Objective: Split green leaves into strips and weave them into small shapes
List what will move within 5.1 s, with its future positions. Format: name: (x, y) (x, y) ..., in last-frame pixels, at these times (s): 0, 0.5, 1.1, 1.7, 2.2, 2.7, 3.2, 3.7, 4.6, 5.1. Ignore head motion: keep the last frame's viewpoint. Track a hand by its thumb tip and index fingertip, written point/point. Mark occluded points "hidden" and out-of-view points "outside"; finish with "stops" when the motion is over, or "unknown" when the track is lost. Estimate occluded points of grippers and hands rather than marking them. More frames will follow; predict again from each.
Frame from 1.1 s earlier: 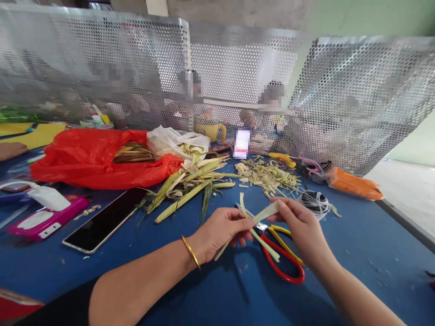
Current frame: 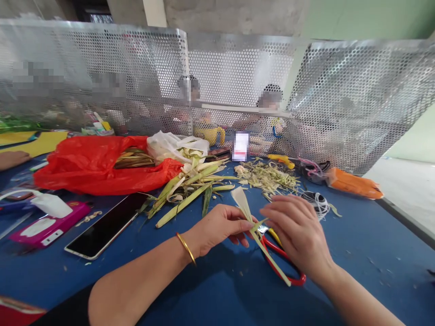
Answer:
pale green woven leaf strips: (252, 228) (255, 223) (250, 225) (252, 226) (248, 222) (247, 223) (246, 220) (246, 217) (256, 235) (251, 222)
left hand: (258, 225)/(259, 227) (255, 218)/(259, 219) (257, 222)/(258, 223) (258, 224)/(260, 225) (260, 225)/(261, 227) (258, 225)/(254, 226) (255, 216)/(256, 227) (255, 214)/(252, 229) (259, 235)/(256, 248) (260, 228)/(267, 229)
right hand: (274, 220)/(262, 214) (259, 230)/(255, 237) (258, 228)/(257, 238) (259, 230)/(259, 240) (258, 228)/(251, 234) (254, 232)/(251, 242) (263, 218)/(261, 224) (271, 210)/(268, 220) (269, 226)/(261, 230) (262, 236)/(252, 233)

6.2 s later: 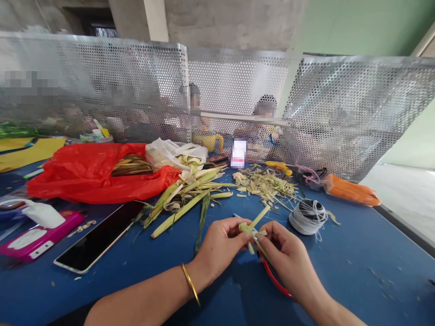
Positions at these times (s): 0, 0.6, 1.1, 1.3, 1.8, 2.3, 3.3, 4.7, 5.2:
pale green woven leaf strips: (249, 231) (245, 230) (257, 240) (255, 238) (251, 232) (252, 235) (253, 241) (254, 246) (253, 247)
left hand: (260, 236)/(258, 227) (252, 232)/(247, 221) (265, 247)/(263, 246) (262, 243)/(259, 241) (257, 237)/(247, 231) (257, 240)/(247, 231) (252, 246)/(252, 240) (251, 250)/(253, 244) (254, 251)/(253, 243)
right hand: (256, 232)/(258, 240) (252, 261)/(239, 257) (262, 229)/(269, 245) (260, 230)/(262, 237) (259, 229)/(258, 234) (253, 236)/(256, 244) (255, 243)/(259, 251) (256, 246)/(260, 242) (255, 247)/(258, 241)

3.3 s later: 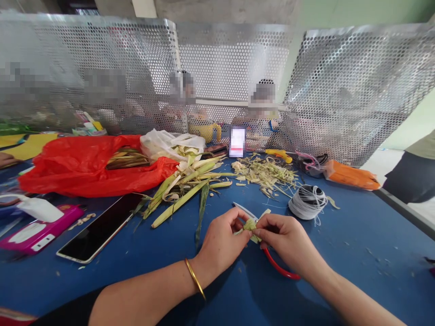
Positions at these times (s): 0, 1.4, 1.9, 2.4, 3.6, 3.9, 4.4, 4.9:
pale green woven leaf strips: (252, 227) (253, 232) (252, 233) (253, 235) (259, 242) (259, 247) (252, 233) (253, 234)
left hand: (251, 232)/(251, 226) (250, 236)/(252, 231) (253, 237)/(252, 229) (251, 242)/(253, 221) (266, 257)/(262, 262) (276, 257)/(260, 270) (264, 235)/(254, 249) (267, 235)/(256, 249)
right hand: (254, 230)/(258, 237) (255, 232)/(259, 228) (254, 233)/(257, 227) (254, 235)/(251, 227) (258, 216)/(264, 227) (252, 225)/(257, 236) (255, 217)/(257, 221) (259, 211)/(265, 222)

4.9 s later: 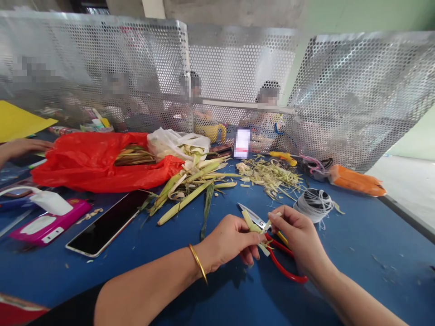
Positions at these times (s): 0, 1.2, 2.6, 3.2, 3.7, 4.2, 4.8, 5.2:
pale green woven leaf strips: (259, 235) (253, 215) (248, 214) (253, 217) (255, 218) (261, 229) (261, 258) (261, 257)
left hand: (274, 236)/(262, 250) (263, 217)/(266, 225) (260, 215)/(256, 215) (263, 221)/(260, 221) (258, 210)/(258, 219) (267, 219)/(263, 237) (276, 244)/(269, 269) (285, 263)/(267, 284)
right hand: (266, 212)/(271, 224) (261, 236)/(250, 229) (263, 224)/(262, 215) (258, 229)/(264, 245) (260, 233)/(265, 250) (269, 213)/(267, 217) (259, 231)/(266, 240) (261, 231)/(264, 245)

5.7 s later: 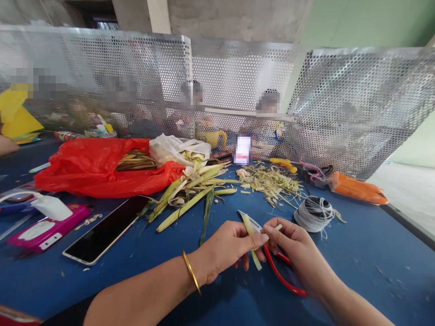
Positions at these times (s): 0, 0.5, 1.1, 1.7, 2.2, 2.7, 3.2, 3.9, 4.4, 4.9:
pale green woven leaf strips: (256, 239) (257, 237) (254, 226) (252, 226) (256, 223) (253, 230) (254, 230) (262, 255) (259, 245) (260, 234)
left hand: (269, 233)/(268, 249) (266, 231)/(267, 246) (267, 235)/(266, 227) (262, 233)/(261, 228) (255, 216)/(258, 222) (260, 222)/(256, 233) (262, 230)/(260, 236) (277, 251)/(263, 265) (271, 237)/(257, 255) (274, 233)/(266, 244)
right hand: (265, 224)/(265, 235) (276, 214)/(274, 213) (259, 253)/(251, 254) (257, 263)/(247, 264) (264, 233)/(265, 244) (264, 240)/(262, 251) (260, 248)/(257, 260) (263, 232)/(265, 243) (275, 216)/(269, 225) (269, 214)/(273, 226)

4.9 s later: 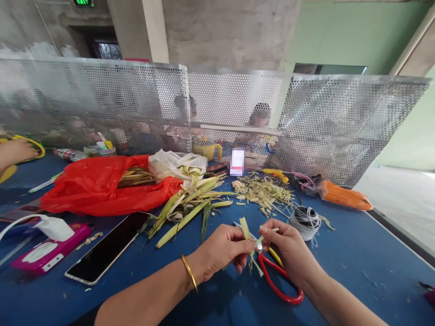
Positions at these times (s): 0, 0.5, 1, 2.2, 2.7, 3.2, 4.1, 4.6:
pale green woven leaf strips: (251, 244) (244, 220) (244, 227) (240, 229) (241, 226) (242, 229) (236, 221) (246, 231)
left hand: (263, 243)/(257, 254) (249, 223)/(252, 227) (251, 230)/(251, 228) (244, 214)/(247, 229) (244, 219)/(244, 227) (248, 228)/(246, 231) (250, 228)/(240, 221) (249, 223)/(252, 232)
right hand: (258, 226)/(263, 236) (248, 249)/(234, 240) (248, 258)/(236, 257) (256, 226)/(250, 215) (252, 228)/(250, 235) (253, 237)/(251, 249) (268, 231)/(260, 221) (247, 236)/(248, 246)

